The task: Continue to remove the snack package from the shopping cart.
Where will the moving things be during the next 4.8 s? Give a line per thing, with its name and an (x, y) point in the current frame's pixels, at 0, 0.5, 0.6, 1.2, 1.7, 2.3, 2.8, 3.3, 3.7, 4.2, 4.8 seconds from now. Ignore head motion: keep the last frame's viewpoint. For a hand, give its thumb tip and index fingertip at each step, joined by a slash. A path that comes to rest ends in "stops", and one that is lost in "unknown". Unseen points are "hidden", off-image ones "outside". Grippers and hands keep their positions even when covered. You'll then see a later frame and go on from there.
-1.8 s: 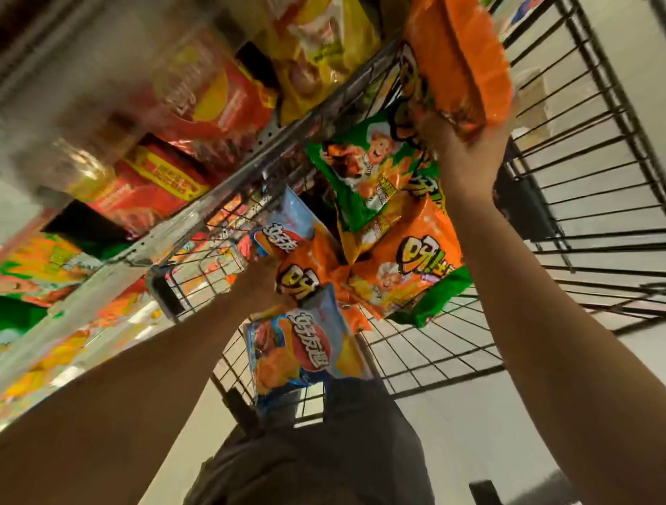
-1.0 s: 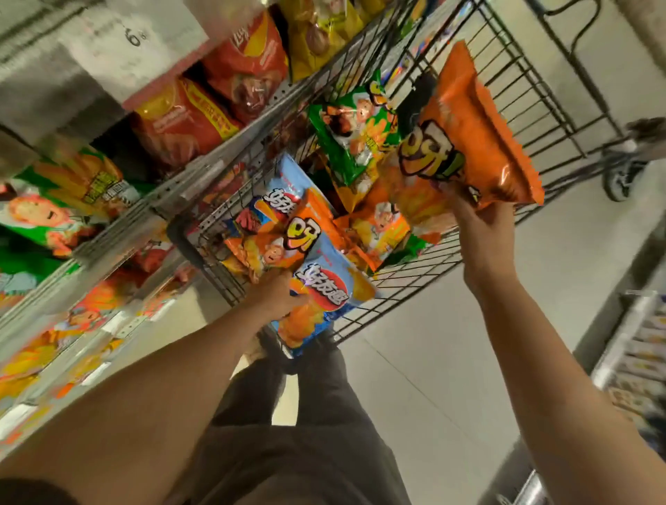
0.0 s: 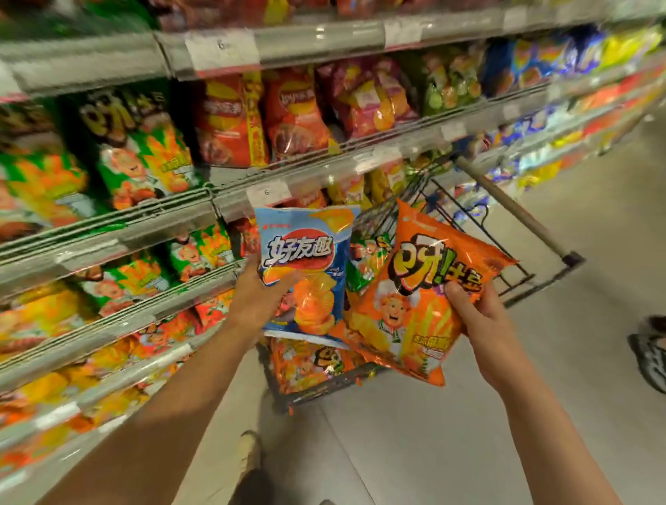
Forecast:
blue chip bag: (305, 274) (209, 280) (170, 283) outside hidden hidden hidden hidden hidden hidden hidden
orange potato snack bag: (421, 295) (330, 296) (300, 293) outside hidden hidden hidden hidden hidden outside outside
left hand: (295, 272)/(279, 257) (175, 306)/(168, 287) (103, 319)/(93, 296) unknown
right hand: (447, 285)/(452, 263) (360, 268)/(359, 234) (316, 265)/(319, 228) unknown

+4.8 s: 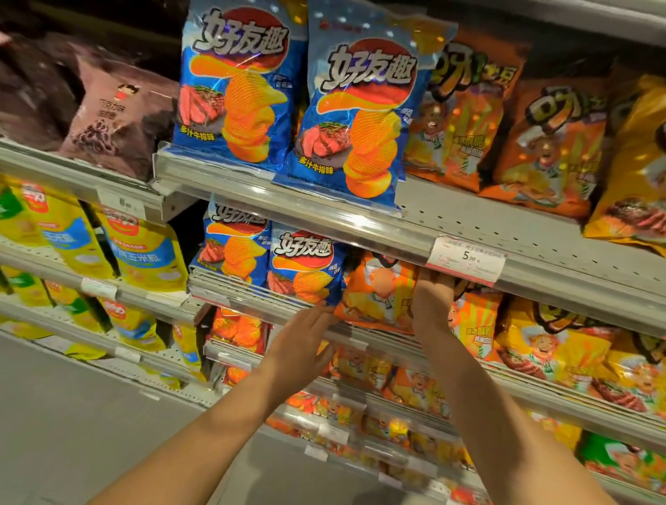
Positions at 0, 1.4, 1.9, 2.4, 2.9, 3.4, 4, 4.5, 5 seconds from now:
left hand: (334, 346)/(335, 319) (337, 310)/(334, 271) (336, 291)/(326, 248) (339, 309)/(333, 263) (486, 413)/(488, 373) outside outside outside outside
right hand: (412, 280)/(407, 284) (401, 280)/(409, 286) (386, 286)/(418, 290) (380, 336)/(391, 302) (607, 486)/(645, 452) outside outside outside outside

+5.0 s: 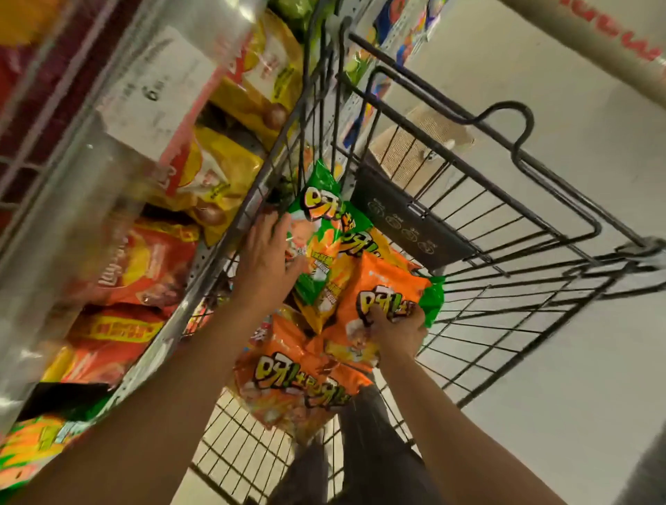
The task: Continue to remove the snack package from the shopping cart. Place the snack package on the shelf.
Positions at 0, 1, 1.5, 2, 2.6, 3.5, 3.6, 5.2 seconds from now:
green potato snack bag: (315, 231) (287, 331) outside outside hidden hidden hidden hidden
orange potato snack bag: (375, 310) (380, 349) outside outside hidden hidden hidden hidden
left hand: (308, 255)/(287, 216) (277, 356)/(258, 312) outside unknown
right hand: (372, 308)/(412, 310) (358, 402)/(367, 348) outside unknown

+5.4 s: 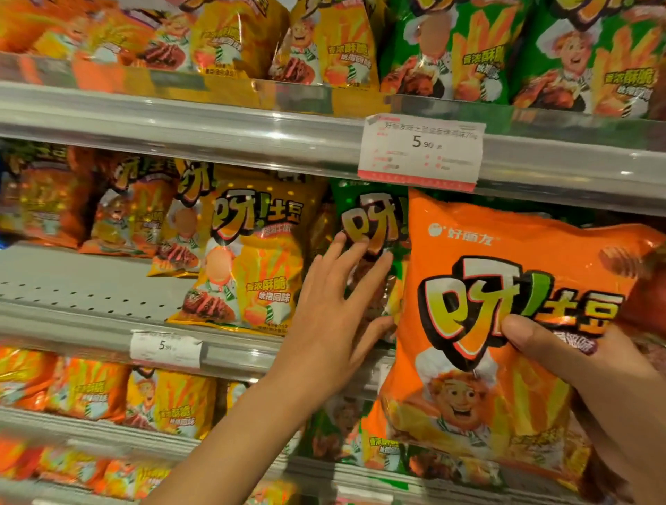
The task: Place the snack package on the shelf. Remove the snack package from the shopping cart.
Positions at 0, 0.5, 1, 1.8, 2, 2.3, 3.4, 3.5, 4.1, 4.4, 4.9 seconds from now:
green potato snack bag: (369, 250) (389, 258) stops
orange potato snack bag: (505, 338) (166, 296) outside (24, 218) (44, 218) outside outside stops
left hand: (379, 314)/(374, 256) (108, 307)/(109, 257) outside outside outside outside outside outside outside (136, 471)/(161, 407) outside
right hand: (494, 357)/(492, 286) (150, 284)/(190, 246) outside (11, 180)/(47, 193) (22, 176)/(91, 189) outside/(35, 212) outside/(19, 204) outside/(20, 202) outside (116, 394)/(171, 338) outside

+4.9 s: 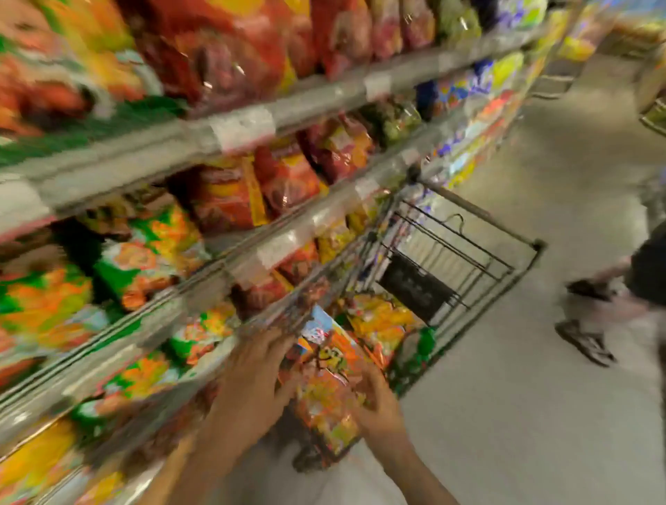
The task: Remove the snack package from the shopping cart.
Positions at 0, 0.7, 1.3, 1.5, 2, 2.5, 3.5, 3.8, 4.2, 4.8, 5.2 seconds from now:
orange potato snack bag: (328, 375) (328, 375) (334, 375) (331, 377) (333, 345) (265, 380) hidden hidden hidden hidden hidden
yellow potato snack bag: (380, 323) (380, 323) (376, 310) (373, 313) (398, 301) (378, 340) hidden hidden hidden hidden hidden
left hand: (307, 366)/(293, 341) (329, 348)/(320, 327) (343, 364)/(318, 353) (337, 365)/(320, 354) (331, 333)/(325, 335) (244, 384)/(240, 408) unknown
right hand: (339, 396)/(345, 369) (390, 329)/(406, 333) (376, 300)/(377, 319) (375, 305)/(381, 321) (401, 295)/(407, 299) (392, 355)/(383, 319) unknown

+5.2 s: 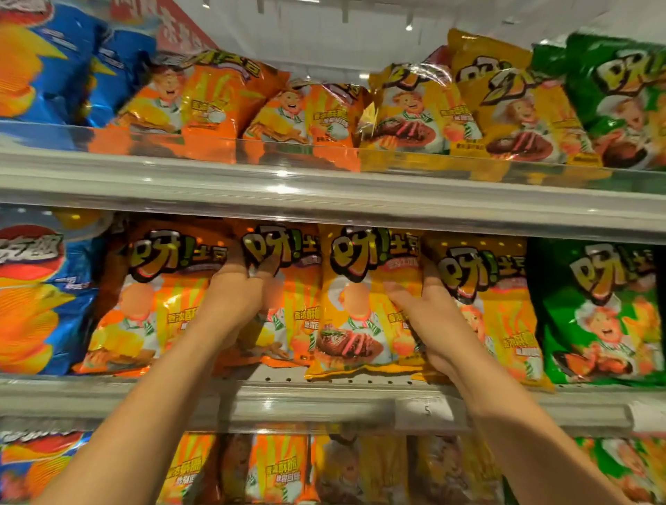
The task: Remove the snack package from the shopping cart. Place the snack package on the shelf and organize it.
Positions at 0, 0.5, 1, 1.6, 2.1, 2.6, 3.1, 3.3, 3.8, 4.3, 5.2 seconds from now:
orange potato snack bag: (279, 295) (295, 305) (297, 301) (283, 301) (283, 301) (283, 301) (283, 301) (283, 301) hidden hidden hidden
yellow potato snack bag: (369, 302) (407, 307) (391, 307) (399, 305) (400, 302) (400, 302) (400, 302) (400, 302) hidden hidden hidden
left hand: (272, 258)/(262, 257) (281, 265)/(279, 250) (303, 275)/(264, 240) (440, 390)/(425, 323) (282, 353)/(267, 298) (182, 362)/(173, 318) (307, 429)/(303, 383) (397, 484)/(395, 432) outside outside outside
right hand: (384, 284)/(394, 271) (417, 294)/(431, 270) (407, 299)/(431, 277) (464, 305)/(497, 280) (338, 309)/(349, 271) (241, 352)/(243, 322) (338, 415)/(348, 367) (458, 482)/(471, 433) outside outside outside

